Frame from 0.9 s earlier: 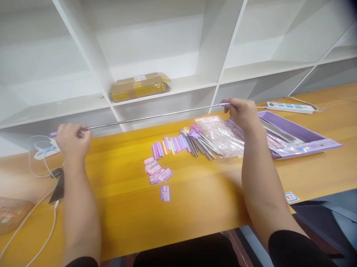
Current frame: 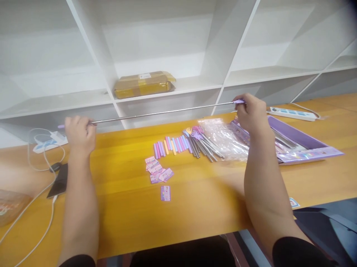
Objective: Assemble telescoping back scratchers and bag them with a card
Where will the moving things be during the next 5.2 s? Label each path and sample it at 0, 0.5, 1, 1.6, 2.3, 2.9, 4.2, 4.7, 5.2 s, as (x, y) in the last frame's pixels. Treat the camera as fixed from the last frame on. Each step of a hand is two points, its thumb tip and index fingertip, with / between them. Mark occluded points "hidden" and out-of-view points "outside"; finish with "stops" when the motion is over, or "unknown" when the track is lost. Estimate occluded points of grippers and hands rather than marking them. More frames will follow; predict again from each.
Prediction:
purple telescoping back scratcher: (151, 114) (150, 114) (152, 118) (158, 124) (150, 131) (144, 136) (150, 144) (149, 138) (146, 135)
left hand: (90, 125)/(95, 127) (91, 125)/(94, 127) (114, 129)/(114, 129) (119, 135)/(121, 137) (126, 138)/(129, 140) (131, 141)/(135, 141) (150, 145)/(149, 146) (148, 142)/(146, 144) (146, 139)/(144, 130)
right hand: (241, 106)/(231, 104) (238, 106)/(229, 105) (216, 111)/(209, 108) (215, 111)/(209, 108) (197, 120)/(191, 115) (179, 132)/(174, 127) (166, 145)/(162, 142) (208, 130)/(216, 124) unknown

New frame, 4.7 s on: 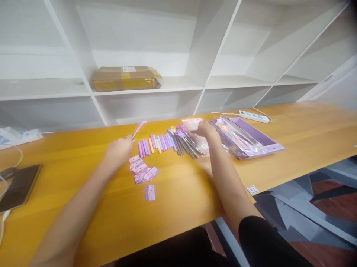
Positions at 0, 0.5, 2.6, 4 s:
purple telescoping back scratcher: (133, 137) (130, 134) (156, 130) (160, 131)
clear plastic sleeve bag: hidden hidden (96, 147) (116, 121)
left hand: (132, 142)/(129, 144) (130, 137)/(128, 129) unknown

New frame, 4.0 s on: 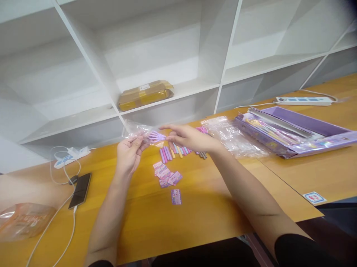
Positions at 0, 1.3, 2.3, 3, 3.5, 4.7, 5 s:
purple telescoping back scratcher: (176, 136) (154, 137) (143, 139) (137, 136) (140, 143) (145, 136) (142, 133)
clear plastic sleeve bag: (138, 133) (130, 137) (125, 137) (113, 136) (135, 147) (141, 131) (138, 127)
left hand: (144, 136)/(144, 135) (154, 139)/(154, 138) (166, 146)/(163, 151) (147, 139)/(149, 135) (160, 146)/(158, 150) (150, 141)/(157, 155) (154, 143)/(156, 154)
right hand: (166, 137)/(157, 131) (163, 137)/(171, 146) (158, 145)/(160, 144) (164, 142)/(160, 138) (158, 142)/(157, 140) (153, 152)/(158, 150) (157, 163)/(154, 153)

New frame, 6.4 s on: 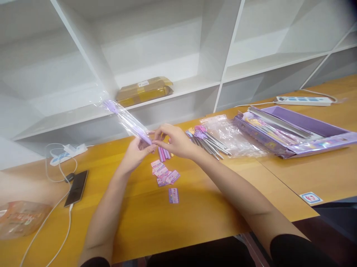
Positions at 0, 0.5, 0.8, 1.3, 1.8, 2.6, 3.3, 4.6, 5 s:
purple telescoping back scratcher: (129, 123) (128, 126) (132, 127) (132, 130) (126, 130) (132, 122) (140, 159) (143, 156) (144, 155)
clear plastic sleeve bag: (124, 117) (118, 116) (126, 121) (124, 122) (107, 116) (118, 108) (138, 153) (145, 151) (144, 153)
small purple printed card: hidden hidden hidden hidden hidden hidden hidden (158, 155) (151, 140)
left hand: (157, 146)/(155, 135) (159, 147)/(157, 139) (160, 150)/(157, 138) (161, 150)/(158, 155) (160, 152)/(159, 161) (155, 152)/(156, 157) (130, 130)/(130, 130) (143, 137)/(144, 143) (143, 142)/(149, 150)
right hand: (153, 143)/(158, 142) (151, 141)/(159, 141) (153, 141)/(157, 150) (151, 144)/(157, 156) (155, 140)/(160, 154) (153, 143)/(159, 153) (151, 180)/(150, 181) (163, 154)/(165, 151) (156, 144)/(156, 137)

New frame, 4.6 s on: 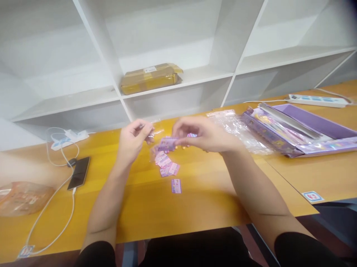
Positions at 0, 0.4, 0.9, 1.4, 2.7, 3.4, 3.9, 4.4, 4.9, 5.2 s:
purple telescoping back scratcher: (151, 145) (153, 143) (155, 146) (154, 149) hidden (158, 153) (155, 154) (156, 152) stops
clear plastic sleeve bag: (153, 139) (153, 141) (154, 145) (154, 148) (151, 150) (157, 151) (155, 151) (155, 149) stops
small purple printed card: (168, 144) (161, 128) (158, 135) (160, 138) (153, 142) (155, 139) (150, 137) (150, 133) stops
left hand: (153, 124)/(151, 131) (153, 129)/(157, 138) (155, 130)/(158, 142) (154, 131)/(155, 144) (151, 124)/(154, 129) (154, 132)/(155, 131) (154, 133)/(152, 133) (154, 135)/(150, 136) (153, 137)/(154, 136) (150, 136)/(154, 132)
right hand: (173, 143)/(175, 140) (167, 131)/(166, 125) (167, 132)/(171, 129) (168, 135)/(168, 135) (151, 151)/(147, 148) (153, 146)/(148, 147) (150, 148)/(146, 148) (152, 144)/(149, 145) (153, 135)/(154, 144) (155, 134)/(158, 143)

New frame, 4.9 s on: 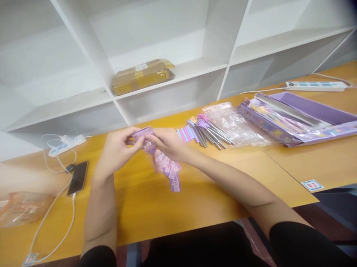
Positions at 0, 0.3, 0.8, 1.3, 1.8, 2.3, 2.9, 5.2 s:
right hand: (144, 137)/(148, 145) (147, 135)/(152, 144) (150, 134)/(155, 143) (151, 135)/(153, 143) (151, 135)/(153, 143) (144, 141)/(150, 147) (151, 162)/(153, 161) (213, 133)/(216, 131)

